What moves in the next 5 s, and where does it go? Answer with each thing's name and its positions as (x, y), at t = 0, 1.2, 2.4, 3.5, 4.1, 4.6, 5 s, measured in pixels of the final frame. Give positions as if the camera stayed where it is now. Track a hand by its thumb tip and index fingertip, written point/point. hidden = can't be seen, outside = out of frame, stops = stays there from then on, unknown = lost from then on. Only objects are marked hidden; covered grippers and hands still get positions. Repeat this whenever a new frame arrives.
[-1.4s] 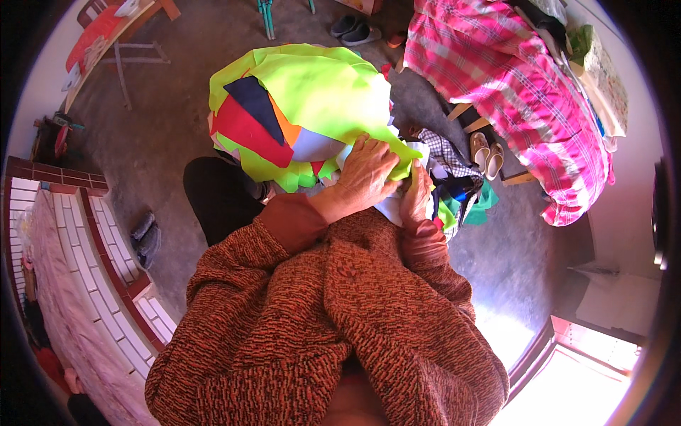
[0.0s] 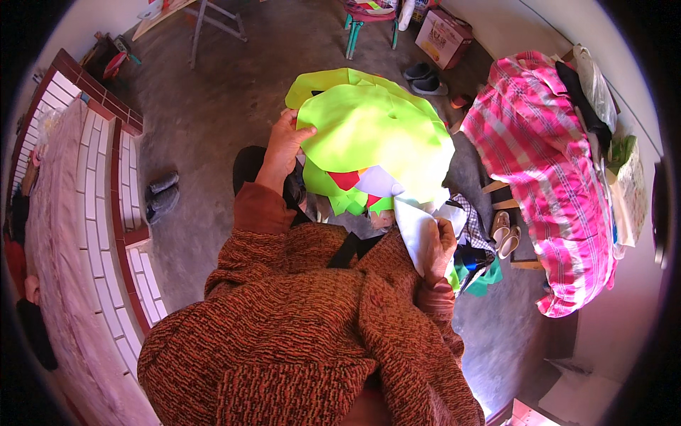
white fabric piece: (419, 227) (422, 230) (422, 240) (423, 107) (358, 73) (379, 94) (379, 94)
large lime green fabric piece: (351, 119) (355, 141) stops
left hand: (314, 128)/(310, 109) (378, 169)/(380, 142) (405, 249)/(402, 243) (374, 39)/(374, 44) (309, 85)/(313, 81) (280, 95)/(282, 91) (363, 93)/(359, 86)
right hand: (432, 222)/(430, 224) (450, 226)/(448, 224) (446, 253)/(454, 241) (524, 127)/(523, 128) (437, 130)/(440, 123) (463, 164)/(466, 159) (475, 249)/(472, 246)

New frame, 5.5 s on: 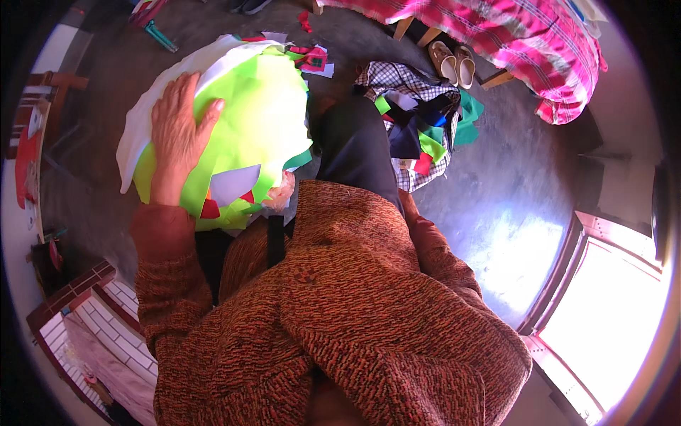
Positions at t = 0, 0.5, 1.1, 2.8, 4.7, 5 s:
bunch of colorful fabric scraps: (417, 136) (417, 136) (415, 135) (409, 111) (389, 143) (402, 146)
left hand: (215, 102)/(192, 72) (208, 109)/(191, 77) (206, 111)/(180, 85) (183, 128)/(165, 96) (197, 112)/(183, 82) (198, 112)/(187, 78)
right hand: (386, 191)/(382, 192) (398, 175)/(397, 176) (400, 160)/(416, 161) (394, 156)/(396, 147) (376, 174)/(381, 162) (403, 170)/(407, 152)

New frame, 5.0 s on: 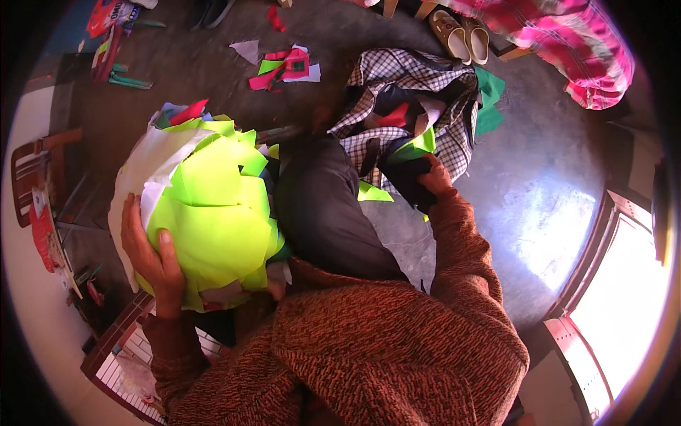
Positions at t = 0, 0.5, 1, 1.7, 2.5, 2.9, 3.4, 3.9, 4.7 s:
bunch of colorful fabric scraps: (413, 165) (419, 157) (427, 155) (403, 189) (396, 184) (402, 189) (467, 172) (434, 119) (423, 121)
left hand: (162, 232)/(136, 198) (161, 236)/(130, 205) (160, 237)/(129, 203) (159, 235)/(133, 200) (162, 233)/(135, 199) (165, 227)/(137, 198) (168, 208)/(139, 187) (156, 231)/(133, 204) (150, 250)/(119, 225)
right hand: (421, 177)/(424, 153) (432, 160)/(429, 130) (433, 152)/(435, 133) (408, 221)/(405, 207) (380, 194)/(376, 192) (406, 192)/(412, 179) (476, 183)/(484, 173) (441, 126)/(448, 114) (362, 173)/(359, 168)

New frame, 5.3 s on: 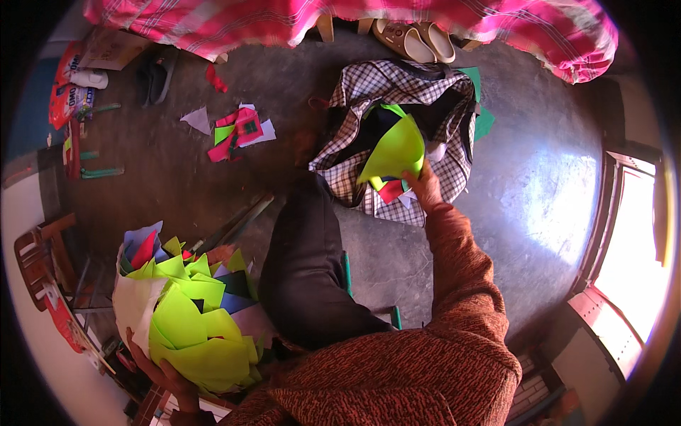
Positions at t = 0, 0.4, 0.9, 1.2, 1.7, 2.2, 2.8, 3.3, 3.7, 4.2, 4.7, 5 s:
small lime green fabric scrap: (396, 151) (416, 139) (416, 139) (416, 139) (416, 139) (416, 139) (416, 139) (416, 139) (416, 139) (416, 139) (416, 139) hidden
dark green fabric piece: (480, 106) (480, 106) (480, 106) (480, 106) (480, 106) (480, 106) (480, 106) (464, 91) (466, 89) (477, 169) (399, 171) (394, 174)
checkered bag: (399, 138) (399, 138) (399, 138) (399, 138) (399, 138) (390, 138) (382, 139) (383, 141) (386, 139) (407, 143) stops
left hand: (158, 362)/(131, 337) (150, 365)/(129, 346) (158, 367)/(131, 352) (166, 370)/(147, 364) (159, 378)/(134, 358) (159, 374)/(128, 363) (174, 376)/(155, 373) (152, 375)/(131, 353) (160, 367)/(133, 351) (155, 363)/(131, 347) (159, 354)/(130, 333) (163, 358)/(133, 335)
right hand: (402, 173)/(411, 161) (446, 138)/(476, 129) (440, 127)/(458, 124) (438, 129)/(453, 119) (469, 105)/(458, 110) (462, 117)/(454, 116) (452, 120)/(441, 123) (452, 116)/(457, 109) (457, 112)/(459, 105) (488, 181)/(492, 168) (393, 168)/(405, 144) (394, 158)/(403, 141)

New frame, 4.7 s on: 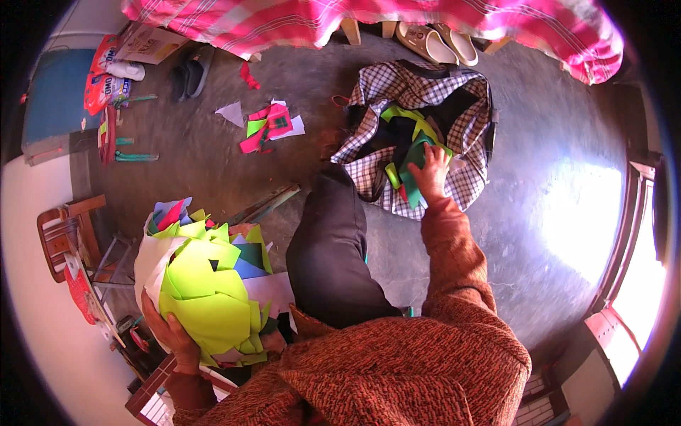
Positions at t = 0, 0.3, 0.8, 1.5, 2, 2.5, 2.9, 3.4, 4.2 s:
bunch of colorful fabric scraps: (410, 154) (413, 153) (486, 161) (566, 303) (343, 342) (338, 354) (321, 367) (323, 364) (327, 356)
dark green fabric piece: (417, 168) (399, 170) (470, 273) outside outside outside outside outside outside
navy fabric piece: hidden hidden hidden (620, 172) (331, 310) (323, 321) (299, 347) (250, 373) (179, 330)
left hand: (169, 314)/(145, 293) (171, 317)/(147, 294) (176, 302)/(151, 285) (175, 282)/(150, 271) (168, 290)/(139, 281) (300, 360)/(259, 352) (274, 341)/(271, 335) (202, 391)/(198, 379) (159, 338)/(159, 323)
right hand: (414, 166)/(426, 143) (416, 158)/(425, 142) (508, 167)/(518, 153) (597, 290)/(606, 246) (371, 326)/(357, 300) (358, 338)/(346, 308) (338, 356)/(329, 316) (340, 351)/(326, 317) (339, 341)/(328, 308)

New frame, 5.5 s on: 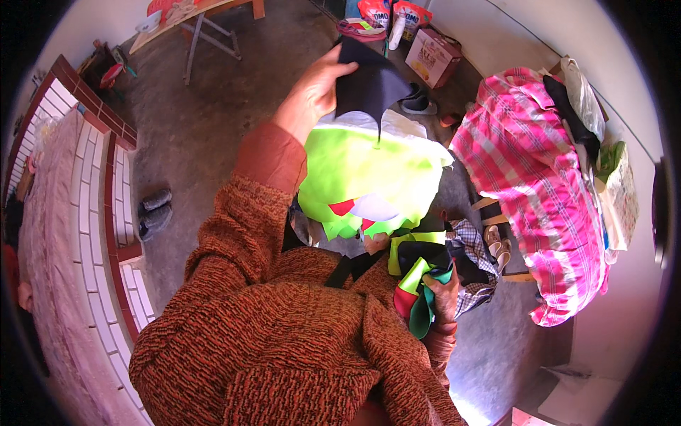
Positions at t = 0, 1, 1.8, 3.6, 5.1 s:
navy fabric piece: (369, 85) (339, 155) stops
navy fabric piece: (422, 255) (422, 250) (426, 252) (388, 242) (385, 162)
left hand: (361, 65)/(367, 46) (318, 166)/(304, 148) (403, 255)/(407, 241) (391, 195)/(390, 202) (378, 169)/(364, 131)

